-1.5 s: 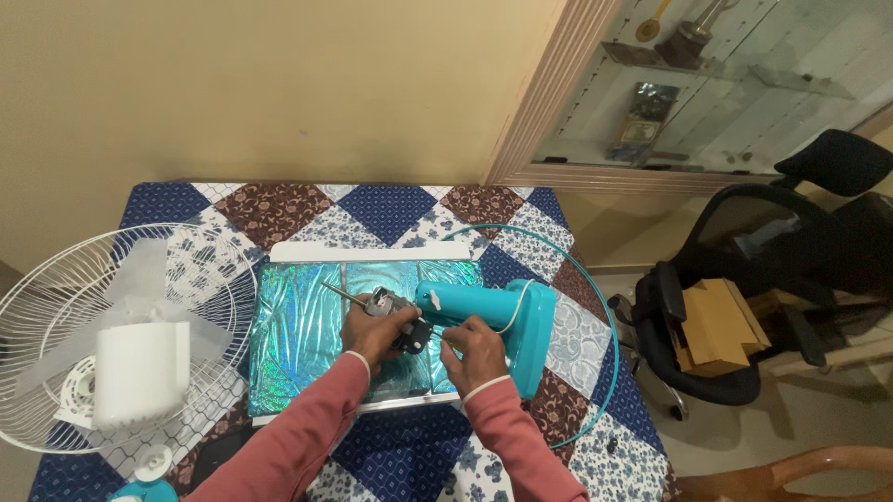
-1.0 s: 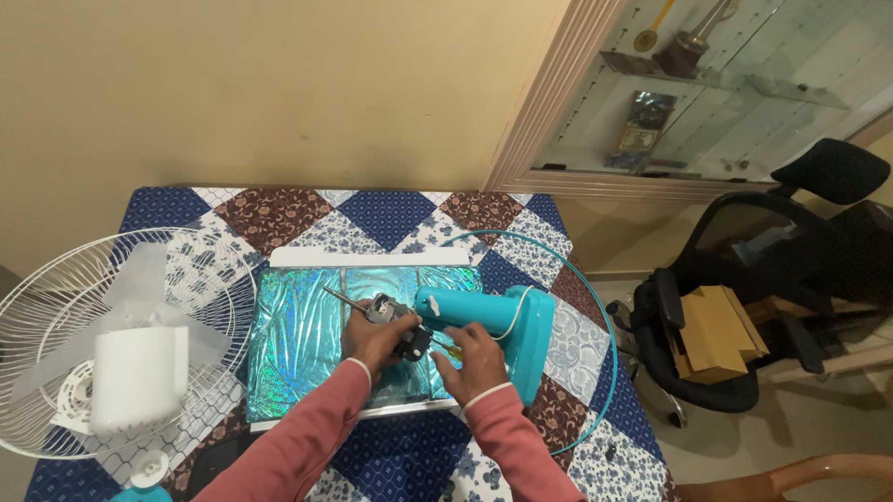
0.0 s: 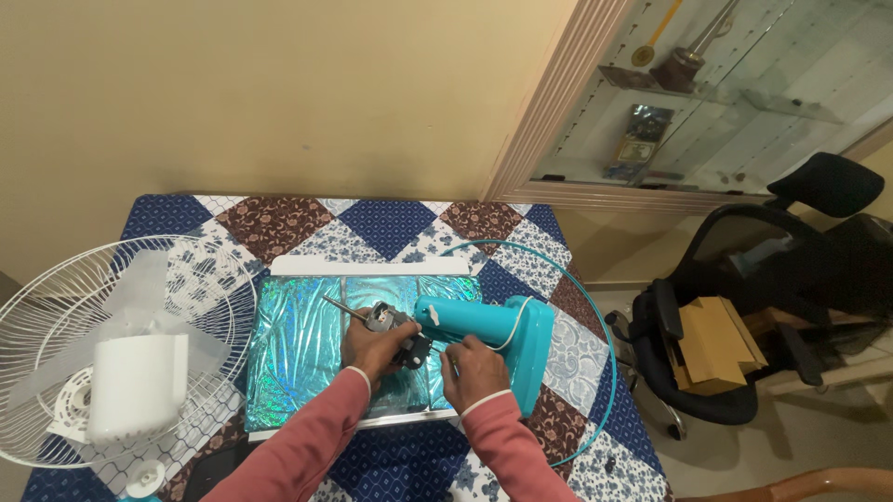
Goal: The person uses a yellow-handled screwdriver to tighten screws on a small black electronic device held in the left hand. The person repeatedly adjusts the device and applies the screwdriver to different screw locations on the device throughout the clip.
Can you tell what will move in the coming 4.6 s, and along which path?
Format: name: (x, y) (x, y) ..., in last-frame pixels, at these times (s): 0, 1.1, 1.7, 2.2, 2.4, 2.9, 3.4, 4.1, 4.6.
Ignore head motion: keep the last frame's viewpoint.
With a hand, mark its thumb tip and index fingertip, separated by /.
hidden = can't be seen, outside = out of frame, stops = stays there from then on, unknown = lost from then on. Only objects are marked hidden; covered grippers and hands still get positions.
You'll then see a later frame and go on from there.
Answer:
yellow-handled screwdriver: (449, 361) (438, 349) (439, 348) (442, 337) (443, 335) (445, 337) (443, 349) (455, 375) (469, 386)
right hand: (443, 356)/(449, 359) (435, 351)/(439, 340) (429, 348)/(436, 340) (433, 345)/(443, 336) (435, 345)/(445, 337) (435, 348)/(442, 339) (433, 353)/(440, 339) (444, 382)/(451, 372) (452, 389)/(459, 377)

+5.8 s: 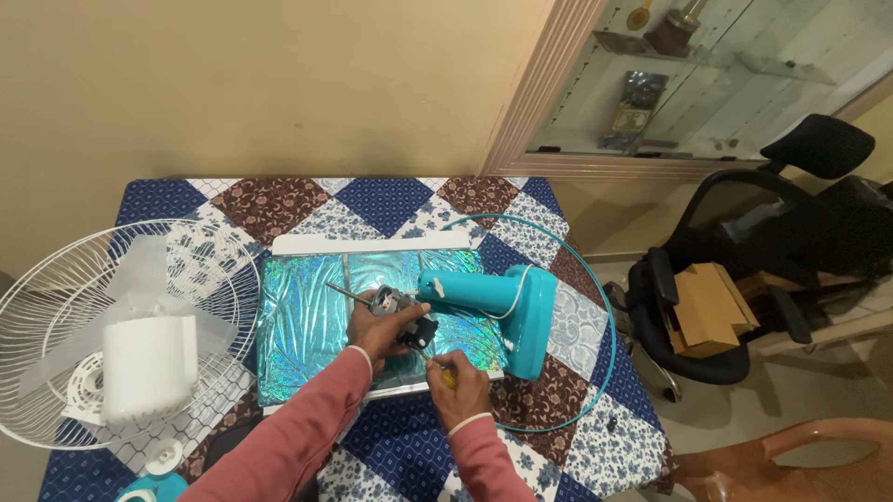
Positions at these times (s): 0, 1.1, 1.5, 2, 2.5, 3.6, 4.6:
yellow-handled screwdriver: (445, 374) (432, 359) (426, 345) (432, 352) (427, 345) stops
right hand: (430, 361)/(438, 363) (426, 360)/(432, 371) (428, 370)/(426, 361) (423, 348)/(436, 354) (424, 362)/(419, 357) (420, 357)/(424, 342) (419, 351)/(437, 348)

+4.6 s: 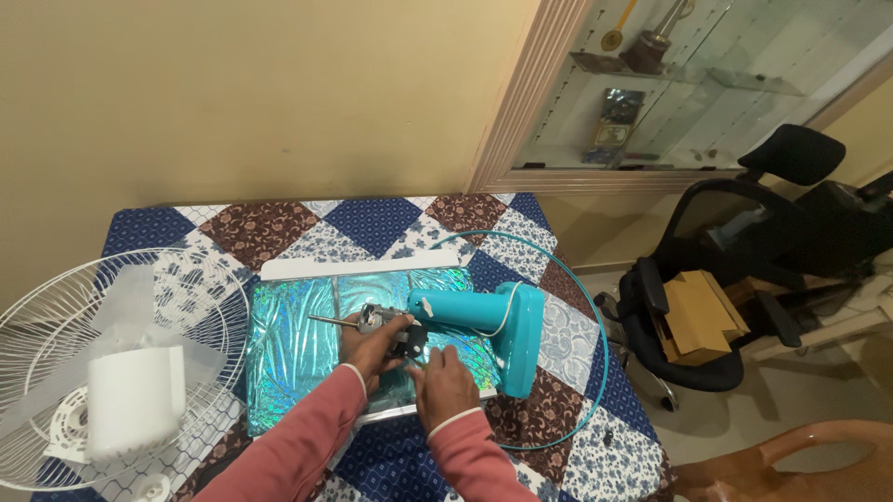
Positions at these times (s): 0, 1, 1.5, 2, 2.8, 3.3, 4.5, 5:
yellow-handled screwdriver: (423, 363) (430, 370) (440, 378) (437, 376) (419, 364) (414, 366) (425, 359) (427, 350)

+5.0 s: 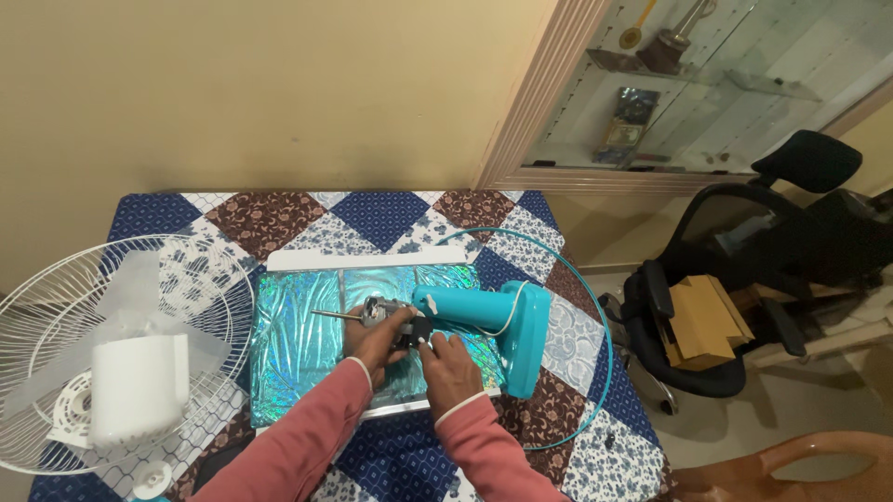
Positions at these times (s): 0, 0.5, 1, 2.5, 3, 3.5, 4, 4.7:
yellow-handled screwdriver: (430, 347) (424, 346) (421, 353) (410, 356) (413, 361) (411, 367) (408, 364) (470, 366)
right hand: (433, 366)/(426, 354) (423, 360)/(426, 360) (418, 357)/(431, 362) (403, 345)/(410, 342) (405, 346)/(411, 342) (405, 352)/(409, 340) (405, 353)/(408, 341) (456, 363)/(460, 360)

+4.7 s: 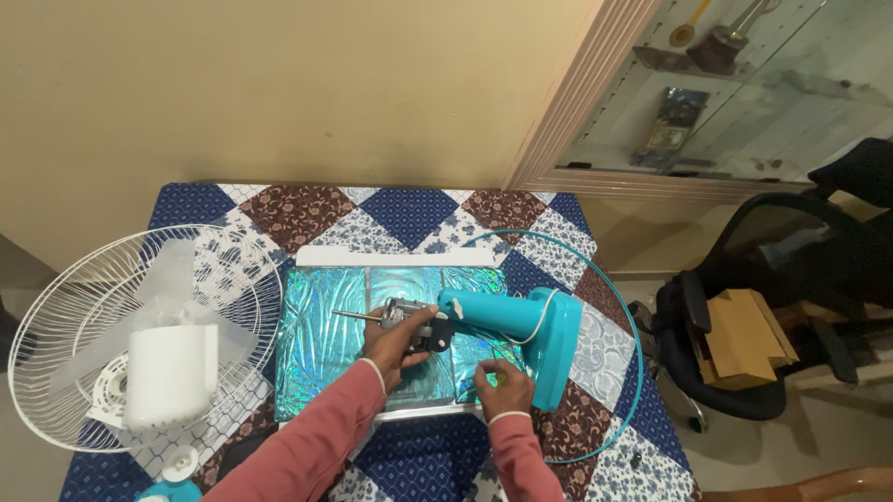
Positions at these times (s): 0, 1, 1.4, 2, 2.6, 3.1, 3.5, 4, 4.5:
yellow-handled screwdriver: (494, 372) (498, 381) hidden hidden (516, 365) (509, 371) (505, 372) (505, 371) (496, 346)
black plastic gearbox cover: (441, 335) (441, 343) (440, 341) (441, 340) (489, 337) (486, 364) (487, 369) (489, 366) hidden
left hand: (434, 312)/(397, 306) (436, 321)/(392, 311) (435, 313)/(402, 309) (429, 310)/(387, 309) (430, 313)/(388, 309) (416, 308)/(404, 313) (416, 309)/(390, 316) (418, 309)/(392, 313) (431, 314)/(415, 321)
right hand: (479, 369)/(483, 366) (480, 376)/(482, 368) (438, 367)/(449, 320) (441, 361)/(451, 321) (481, 354)/(503, 324) (477, 379)/(495, 348) (488, 383)/(496, 341) (488, 380)/(498, 349) (485, 352)/(491, 328)

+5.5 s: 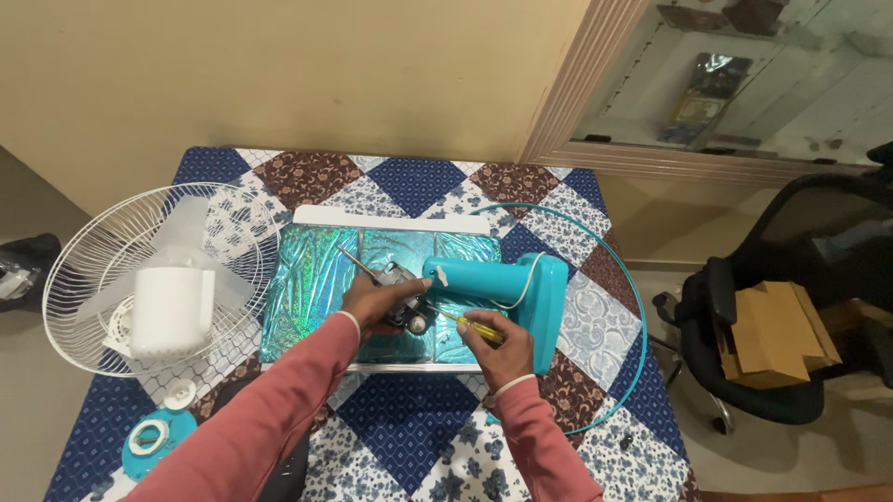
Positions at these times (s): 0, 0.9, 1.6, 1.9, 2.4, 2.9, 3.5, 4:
yellow-handled screwdriver: (474, 326) (464, 318) (452, 324) (453, 324) (478, 313) (433, 319) stops
left hand: (427, 284)/(399, 288) (421, 279)/(390, 284) (416, 276)/(394, 287) (416, 274)/(397, 291) (416, 273)/(399, 291) (416, 272)/(401, 288) (417, 273)/(403, 287) (415, 256)/(405, 278)
right hand: (462, 328)/(467, 318) (450, 320)/(451, 311) (443, 324)/(444, 314) (442, 325)/(443, 314) (473, 305)/(466, 306) (407, 314)/(421, 312) (410, 311)/(418, 307) (429, 305)/(419, 289)

